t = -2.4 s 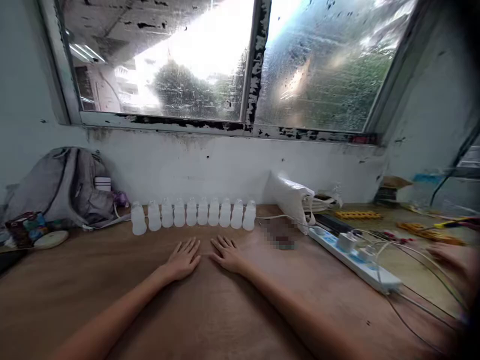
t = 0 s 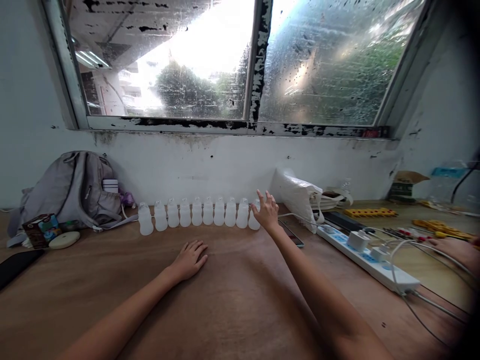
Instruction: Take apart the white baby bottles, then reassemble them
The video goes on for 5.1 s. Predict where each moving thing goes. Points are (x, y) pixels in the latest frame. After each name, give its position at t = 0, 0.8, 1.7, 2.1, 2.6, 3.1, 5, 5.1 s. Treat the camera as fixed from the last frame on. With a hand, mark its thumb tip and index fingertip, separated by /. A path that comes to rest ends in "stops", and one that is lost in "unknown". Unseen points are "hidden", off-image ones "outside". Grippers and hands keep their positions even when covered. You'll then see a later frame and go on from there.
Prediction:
white baby bottle: (255, 217) (211, 238) (203, 250) (202, 250) (201, 251) (206, 248) (210, 242) (210, 244)
clear dome bottle cap: (257, 203) (228, 221) (222, 238) (222, 239) (223, 239) (226, 237) hidden hidden
white screw ring: hidden (224, 225) (218, 241) (218, 242) (219, 242) (222, 240) hidden hidden
left hand: (207, 256)/(209, 247) (205, 244)/(202, 228) (207, 245)/(212, 247) (207, 246)/(212, 246) (207, 247)/(212, 245) (210, 246)/(212, 243) (217, 247)/(216, 247) (218, 247)/(218, 251)
right hand: (253, 204)/(258, 193) (221, 219)/(225, 219) (218, 227)/(226, 239) (219, 228)/(228, 239) (221, 229)/(228, 240) (225, 226)/(232, 239) unknown

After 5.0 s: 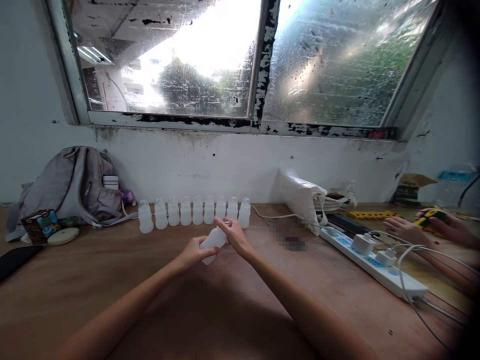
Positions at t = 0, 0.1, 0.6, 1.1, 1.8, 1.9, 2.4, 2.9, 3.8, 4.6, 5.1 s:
white baby bottle: (212, 244) (213, 246) (201, 241) (200, 235) (190, 227) (189, 229) (192, 223) (221, 222) (256, 220) stops
white screw ring: hidden hidden (214, 221) (216, 226) (206, 220) (206, 220) (212, 240) (213, 241) (214, 245) (205, 227) (193, 233)
clear silicone nipple: hidden hidden (220, 215) (222, 223) (213, 217) (213, 217) (214, 233) (213, 235) (214, 240) (208, 227) (212, 232)
left hand: (218, 248)/(217, 247) (219, 247)/(219, 252) (198, 231)/(211, 245) (202, 237)/(203, 244) (193, 231)/(195, 232) (193, 231)/(195, 233) (198, 225)/(194, 218) (216, 235)/(208, 217) (217, 248)/(214, 240) (212, 234)/(209, 223) (197, 238)/(197, 231)

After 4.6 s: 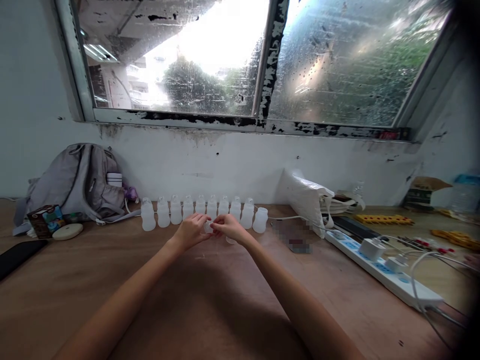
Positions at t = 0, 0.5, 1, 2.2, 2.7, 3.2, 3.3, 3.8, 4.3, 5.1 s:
white screw ring: (208, 227) (195, 232) (185, 237) stops
clear silicone nipple: (211, 227) (214, 231) (213, 239) stops
white baby bottle: (247, 215) (247, 215) (247, 215) (246, 216) (209, 222) (209, 235) stops
clear dome bottle cap: (249, 202) (249, 202) (249, 202) (252, 201) (221, 207) (223, 216) (223, 216) (226, 215) (226, 216) (235, 208)
white screw ring: hidden hidden hidden hidden (216, 212) (219, 220) (220, 219) (222, 218) (221, 220) (218, 228)
left hand: (214, 233)/(212, 223) (200, 238)/(200, 230) (187, 240)/(186, 233) (193, 232)/(195, 225) (221, 230)/(211, 211) (221, 239)/(216, 228) (221, 239)/(217, 230) (223, 236)/(222, 231) (222, 238)/(219, 234) (217, 244)/(209, 236)
right hand: (210, 225)/(211, 228) (216, 232)/(212, 228) (221, 232)/(220, 225) (250, 205)/(253, 197) (223, 202)/(225, 200) (220, 207)/(232, 221) (220, 206)/(233, 220) (224, 203)/(233, 217) (222, 205)/(231, 219) (235, 199)/(235, 210)

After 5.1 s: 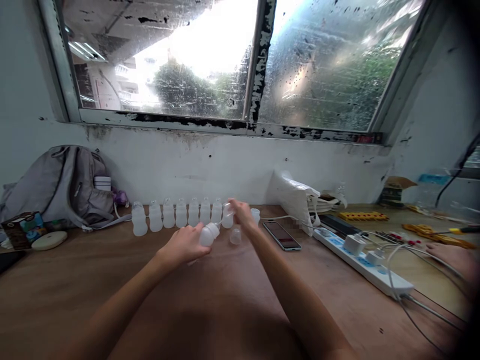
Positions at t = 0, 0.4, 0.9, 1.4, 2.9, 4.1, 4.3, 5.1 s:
white baby bottle: (201, 240) (198, 239) (197, 231) (206, 241) (189, 239) (243, 203) (246, 210) (240, 219)
clear dome bottle cap: (229, 210) (225, 231) (230, 239) stops
white screw ring: (212, 231) (210, 229) (205, 222) (212, 222) (215, 225) (214, 252) (214, 252) (214, 257)
clear silicone nipple: (218, 226) (216, 225) (210, 218) hidden (219, 217) (214, 247) (213, 248) (214, 254)
left hand: (211, 247)/(203, 240) (209, 245)/(201, 236) (208, 238)/(199, 232) (219, 242)/(214, 234) (204, 231)/(202, 235) (213, 247)/(210, 237) (216, 257)/(214, 246) (220, 262)/(215, 252)
right hand: (228, 201)/(229, 213) (223, 233)/(225, 227) (210, 228)/(211, 225) (207, 216)/(222, 225) (219, 219)/(217, 218) (246, 198)/(245, 198) (249, 202)/(247, 202) (242, 214)/(240, 211)

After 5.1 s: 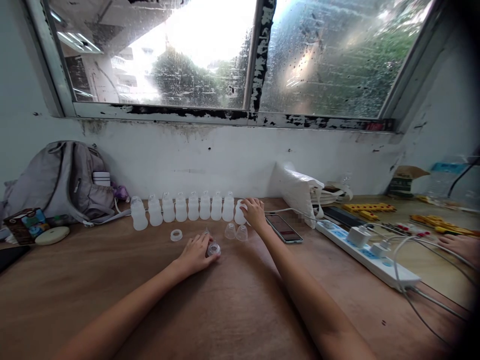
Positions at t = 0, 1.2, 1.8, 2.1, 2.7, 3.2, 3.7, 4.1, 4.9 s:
white screw ring: (214, 250) (211, 249) (211, 248) (211, 248) (207, 245) (207, 245) (195, 233) (188, 233) (175, 232)
clear silicone nipple: (214, 247) (213, 248) (213, 248) (212, 248) (209, 245) (209, 245) (213, 237) (215, 234) (205, 231)
left hand: (220, 255)/(215, 245) (211, 258)/(214, 246) (213, 259)/(215, 246) (212, 259)/(215, 245) (210, 254)/(212, 242) (210, 255)/(213, 240) (197, 239)/(196, 229) (193, 235)/(192, 227) (177, 234)/(179, 228)
right hand: (242, 206)/(241, 204) (212, 252)/(213, 251) (214, 249)/(214, 252) (214, 249)/(215, 253) (212, 247)/(213, 252) (213, 247)/(214, 251) (214, 242)/(218, 243) (218, 235)/(222, 236) (206, 234)/(210, 235)

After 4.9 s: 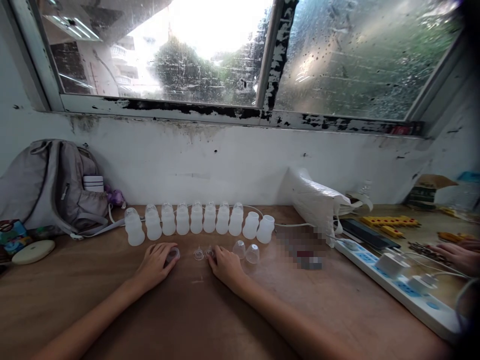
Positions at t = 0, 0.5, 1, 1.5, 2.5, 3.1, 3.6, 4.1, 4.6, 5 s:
white baby bottle: (235, 221) (235, 221) (235, 221) (236, 223) (212, 266) (218, 283) (208, 291) (164, 301) (184, 302) (199, 295)
clear dome bottle cap: (238, 208) (238, 208) (238, 208) (239, 211) (226, 241) (234, 251) (232, 253) (279, 240) (271, 254) hidden
left hand: (177, 257)/(179, 247) (185, 257)/(186, 243) (180, 256)/(182, 248) (189, 258)/(188, 256) (223, 274)/(218, 260) (228, 281)/(227, 275) (223, 282)/(222, 285) (177, 290)/(178, 289) (196, 296)/(196, 292) (210, 292)/(209, 285)
right hand: (210, 255)/(215, 256) (228, 256)/(232, 255) (241, 223)/(240, 217) (238, 217)/(237, 206) (221, 239)/(225, 235) (225, 239)/(239, 253) (226, 242)/(238, 253) (272, 241)/(275, 239) (266, 260)/(261, 247) (254, 257)/(252, 244)

